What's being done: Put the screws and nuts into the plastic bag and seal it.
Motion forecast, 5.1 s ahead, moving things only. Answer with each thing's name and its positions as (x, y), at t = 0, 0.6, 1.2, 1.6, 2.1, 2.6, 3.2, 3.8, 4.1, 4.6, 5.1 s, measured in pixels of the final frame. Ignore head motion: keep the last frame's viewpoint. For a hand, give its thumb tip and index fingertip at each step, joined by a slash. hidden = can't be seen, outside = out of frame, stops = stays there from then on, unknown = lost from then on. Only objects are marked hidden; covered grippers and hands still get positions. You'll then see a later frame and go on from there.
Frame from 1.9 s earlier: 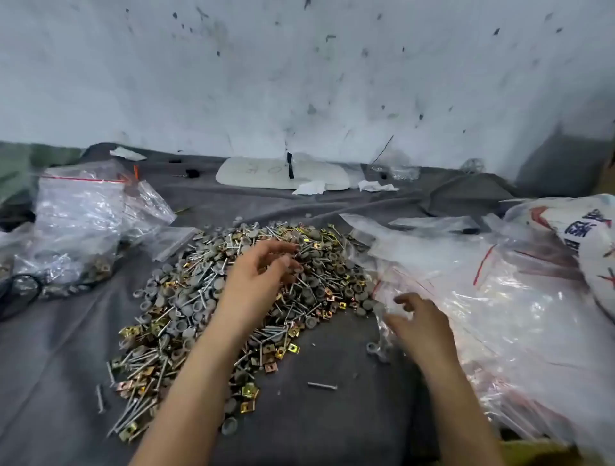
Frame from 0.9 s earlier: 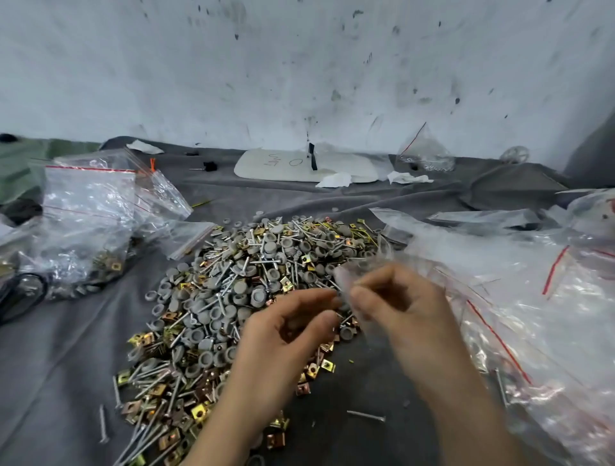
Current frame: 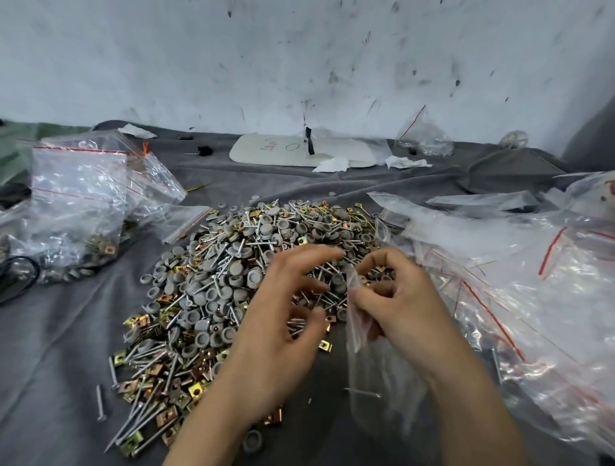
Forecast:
small clear zip bag: (380, 370) (329, 356) (301, 359) (334, 406) (344, 368) (302, 336) (298, 323) (327, 329) (342, 341) (276, 292) (263, 290)
long silver screw: (362, 392) (362, 392) (371, 333) (378, 282) (345, 340) (300, 419) (296, 400) (302, 402) (314, 396) hidden hidden
long silver screw: hidden hidden hidden hidden hidden hidden hidden (365, 254) (346, 281) hidden hidden
left hand: (325, 304)/(352, 253) (287, 282)/(292, 302) (266, 290)/(270, 301) (314, 338)/(319, 350) (331, 331)/(334, 337) (237, 290)/(246, 292) (261, 284)/(262, 284) (314, 298)/(322, 306) (327, 305)/(334, 321) (227, 261)/(243, 261) (212, 253)/(225, 252)
right hand: (345, 289)/(352, 273) (350, 351)/(363, 343) (336, 374)/(341, 368) (391, 275)/(385, 264) (343, 289)/(336, 282) (343, 303)/(335, 289) (345, 300)/(346, 292) (375, 249)/(368, 246) (344, 261)/(340, 248) (316, 305)/(313, 303) (323, 307)/(325, 308)

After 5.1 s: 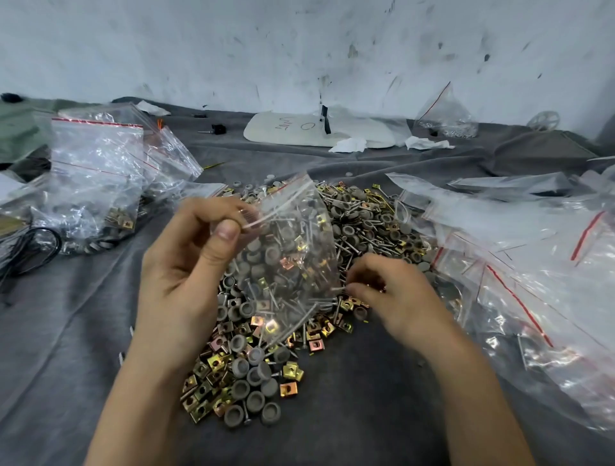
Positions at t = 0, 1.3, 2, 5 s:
small clear zip bag: (288, 259) (280, 264) (257, 267) hidden
left hand: (237, 219)/(249, 220) (235, 223)/(249, 222) (196, 216)/(213, 220) unknown
right hand: (342, 285)/(344, 286) (335, 305)/(335, 296) (339, 300)/(316, 310) (331, 291)/(328, 288)

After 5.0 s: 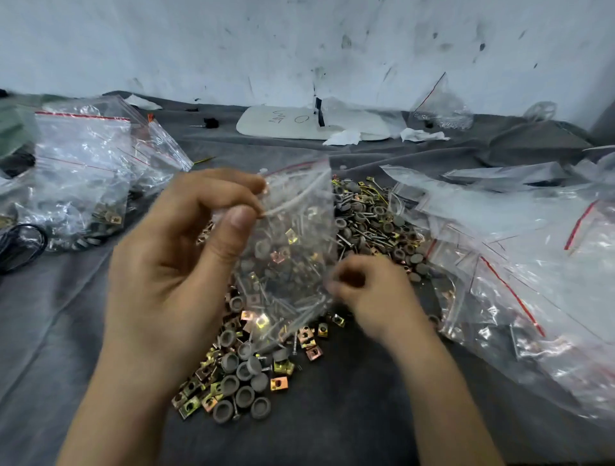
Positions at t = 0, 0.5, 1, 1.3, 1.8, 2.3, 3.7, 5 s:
small clear zip bag: hidden (277, 252) (310, 277) (327, 302) (293, 274) (269, 263) (331, 278) (278, 260)
right hand: (322, 284)/(319, 282) (319, 302)/(315, 300) (382, 187)/(395, 176) (375, 188)/(390, 173) (362, 244)/(357, 239) (320, 318)/(318, 308) (366, 211)/(359, 189) (319, 329)/(321, 322)

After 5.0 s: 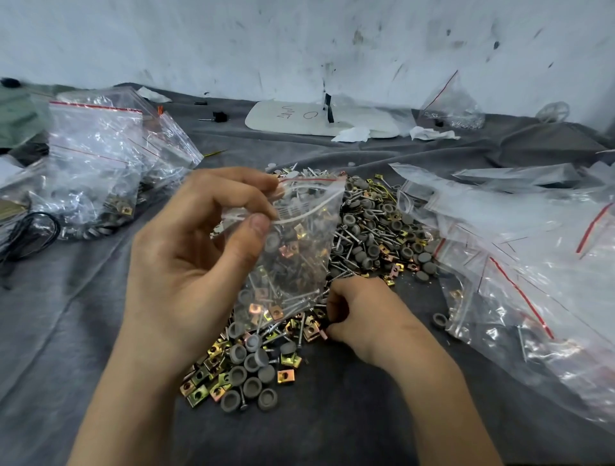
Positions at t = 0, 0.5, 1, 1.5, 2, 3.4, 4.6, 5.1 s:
small clear zip bag: (291, 253) (304, 257) (333, 273) (330, 288) (311, 272) (319, 308) (309, 300) (307, 311)
brass clip nut: hidden (365, 252) (383, 241) (367, 241) (349, 234) (365, 247) (341, 233) (335, 234)
brass clip nut: hidden hidden hidden hidden hidden (355, 251) (337, 238) (332, 238)
left hand: (261, 215)/(274, 217) (275, 220)/(289, 225) (332, 245)/(336, 239) (347, 240)/(355, 234) (347, 245)/(349, 244) (351, 263)/(345, 253) (344, 248)/(329, 242) (335, 245)/(333, 235)
right hand: (326, 324)/(328, 317) (368, 265)/(370, 239) (389, 258)/(409, 232) (363, 249)/(369, 224) (356, 254)/(355, 236) (388, 272)/(397, 242) (353, 258)/(334, 221) (334, 249)/(331, 218)

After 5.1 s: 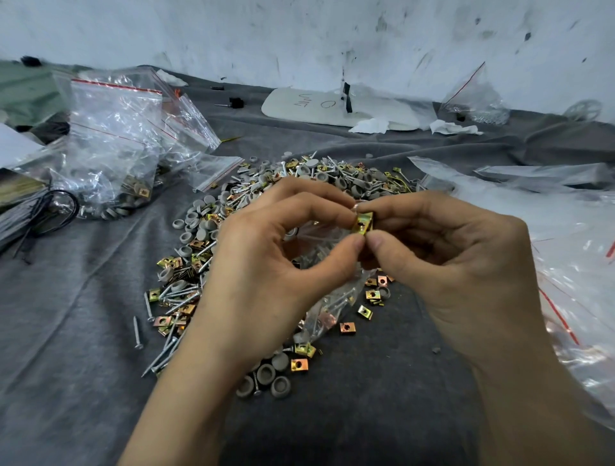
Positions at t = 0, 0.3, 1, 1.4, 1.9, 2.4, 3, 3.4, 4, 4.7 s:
small clear zip bag: (332, 300) (332, 306) (335, 307) (340, 306) (332, 269) (320, 274) (370, 308) (373, 306) (328, 229) (378, 268)
brass clip nut: (365, 222) (362, 226) (361, 231) (354, 231) hidden hidden hidden hidden hidden hidden
brass clip nut: (361, 227) (357, 231) (354, 234) (327, 249) hidden hidden hidden hidden hidden hidden
brass clip nut: (365, 312) (365, 312) (365, 312) (365, 312) (365, 312) (365, 312) hidden hidden (377, 325) hidden
left hand: (365, 234)/(361, 224) (361, 238)/(360, 228) (363, 251)/(357, 243) (352, 250)/(341, 249) (296, 220)/(318, 213) (292, 232)/(312, 196) (391, 266)/(384, 256) (386, 282)/(385, 270) (328, 203)/(310, 199) (379, 256)/(382, 246)
right hand: (362, 238)/(362, 205) (357, 245)/(360, 213) (343, 246)/(352, 219) (338, 245)/(342, 227) (383, 246)/(381, 235) (383, 260)/(380, 239) (400, 214)/(432, 189) (384, 235)/(392, 211) (372, 323)/(379, 308) (410, 260)/(416, 261)

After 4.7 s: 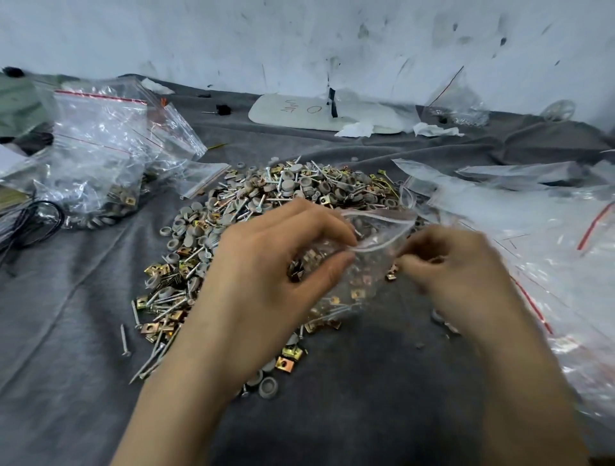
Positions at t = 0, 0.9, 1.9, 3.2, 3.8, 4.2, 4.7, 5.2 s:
small clear zip bag: (354, 267) (336, 258) (344, 274) (279, 223) (289, 229) (313, 235) (362, 284) (280, 220)
brass clip nut: hidden (390, 275) (396, 199) hidden hidden hidden hidden hidden
brass clip nut: hidden hidden hidden (330, 324) (331, 323) (367, 272) (367, 216) hidden
left hand: (354, 256)/(357, 246) (331, 227)/(336, 216) (339, 238)/(345, 237) (250, 186)/(248, 167) (262, 187)/(268, 176) (291, 201)/(302, 196) (358, 244)/(371, 250) (255, 187)/(264, 181)
right hand: (390, 259)/(395, 259) (379, 279)/(391, 267) (400, 199)/(410, 185) (335, 304)/(331, 300) (325, 321)/(329, 318) (360, 280)/(359, 270) (370, 213)/(367, 197) (301, 340)/(313, 320)

